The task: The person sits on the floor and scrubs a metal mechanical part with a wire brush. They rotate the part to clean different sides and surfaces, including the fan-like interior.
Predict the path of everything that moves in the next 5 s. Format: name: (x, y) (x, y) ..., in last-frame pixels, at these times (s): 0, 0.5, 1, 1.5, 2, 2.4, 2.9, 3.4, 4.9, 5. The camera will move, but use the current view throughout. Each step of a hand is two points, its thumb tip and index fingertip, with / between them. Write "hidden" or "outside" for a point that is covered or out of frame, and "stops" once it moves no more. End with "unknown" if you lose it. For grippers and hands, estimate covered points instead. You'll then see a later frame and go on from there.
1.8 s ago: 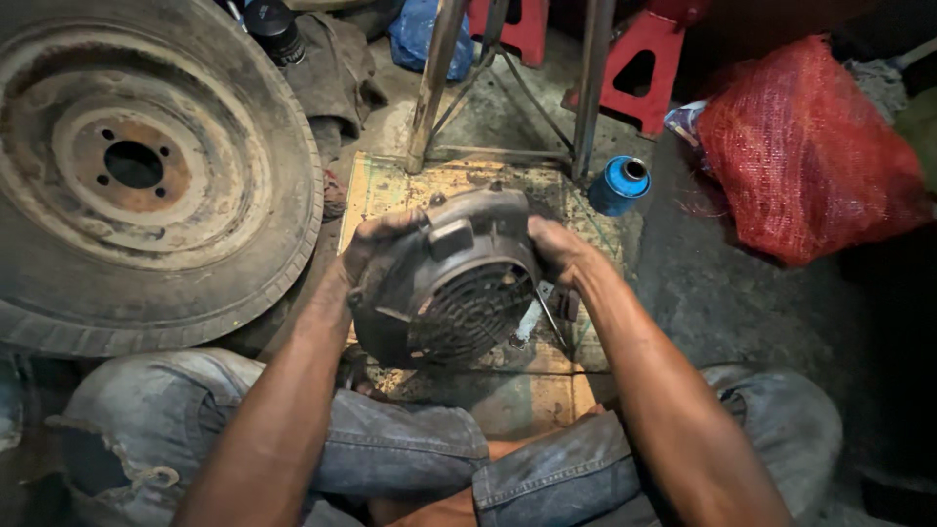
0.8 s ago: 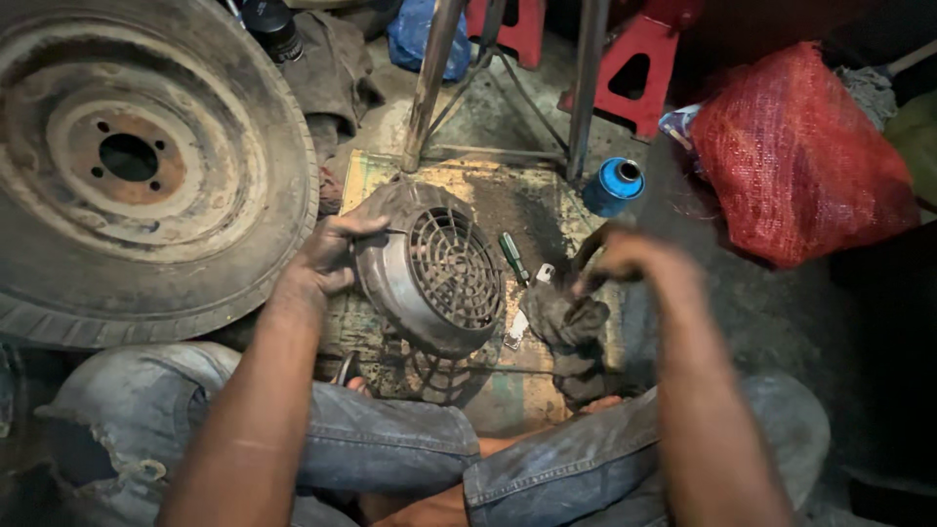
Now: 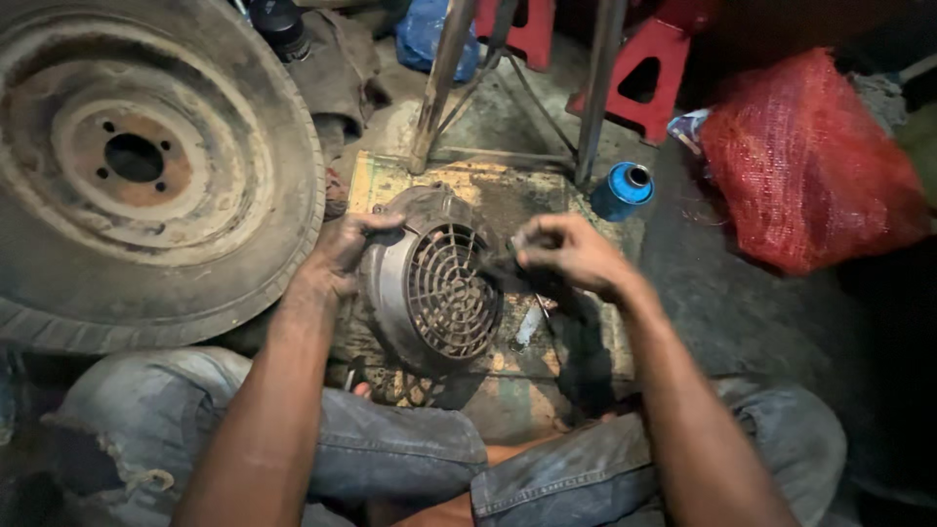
round metal fan cover with grille: (432, 283) (446, 281) (446, 282) (454, 283) (452, 285) (458, 306) stops
dark dirty rag: (527, 272) (483, 262) (490, 275) (520, 314) (524, 313) (519, 299) (512, 307) (498, 296) hidden hidden
left hand: (399, 217)/(417, 219) (419, 226)/(436, 233) (419, 208)/(448, 215) (417, 205)/(455, 206) (454, 223)/(479, 219) (453, 240)/(478, 249) (462, 260)/(463, 282) (418, 259)/(402, 255) (408, 205)/(464, 228) (408, 204)/(463, 230)
right hand: (523, 262)/(518, 251) (458, 279)/(465, 240) (483, 269)/(469, 239) (485, 236)/(487, 234) (480, 245)/(492, 209) (480, 247)/(492, 212) (475, 242)/(500, 206) (480, 250)/(506, 208) stops

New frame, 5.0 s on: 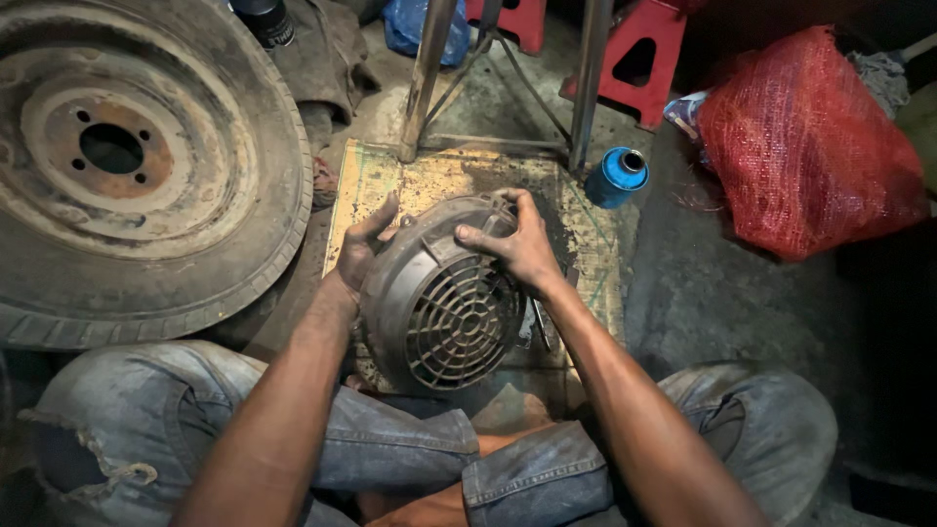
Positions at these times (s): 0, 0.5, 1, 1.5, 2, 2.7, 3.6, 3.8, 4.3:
round metal fan cover with grille: (442, 297) (450, 284) (446, 272) (425, 284) (434, 275) (428, 270) (428, 266) (435, 267) (439, 281)
left hand: (392, 194)/(449, 220) (403, 229)/(459, 209) (442, 243)/(491, 218) (390, 254)/(443, 226) (381, 255)/(434, 227) (399, 262)/(451, 233) (392, 236)/(447, 208) (390, 232)/(446, 204) (369, 259)/(422, 230)
right hand: (461, 238)/(497, 198) (488, 218)/(512, 198) (509, 195)/(498, 190) (483, 200)/(487, 201) (499, 201)/(502, 211) (500, 189)/(492, 211) (496, 186)/(500, 186) (492, 190)/(504, 184) (488, 199)/(505, 201)

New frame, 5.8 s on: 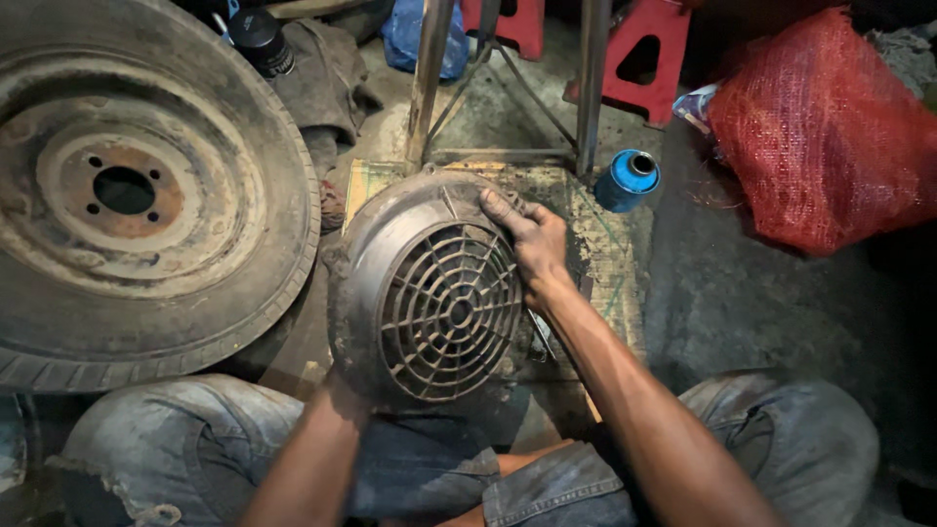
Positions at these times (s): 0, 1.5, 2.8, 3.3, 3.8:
round metal fan cover with grille: (430, 293) (432, 330) (400, 263) (401, 264) (413, 265)
dark dirty rag: hidden hidden (530, 311) (566, 294) (571, 298)
left hand: (385, 282)/(441, 252) (381, 252)/(436, 235) (342, 224)/(370, 216) (357, 229)/(392, 213) (370, 232)/(387, 224)
right hand: (491, 197)/(493, 209) (501, 234)/(493, 248) (470, 258)/(459, 230) (444, 248)/(443, 227) (454, 241)/(448, 222)

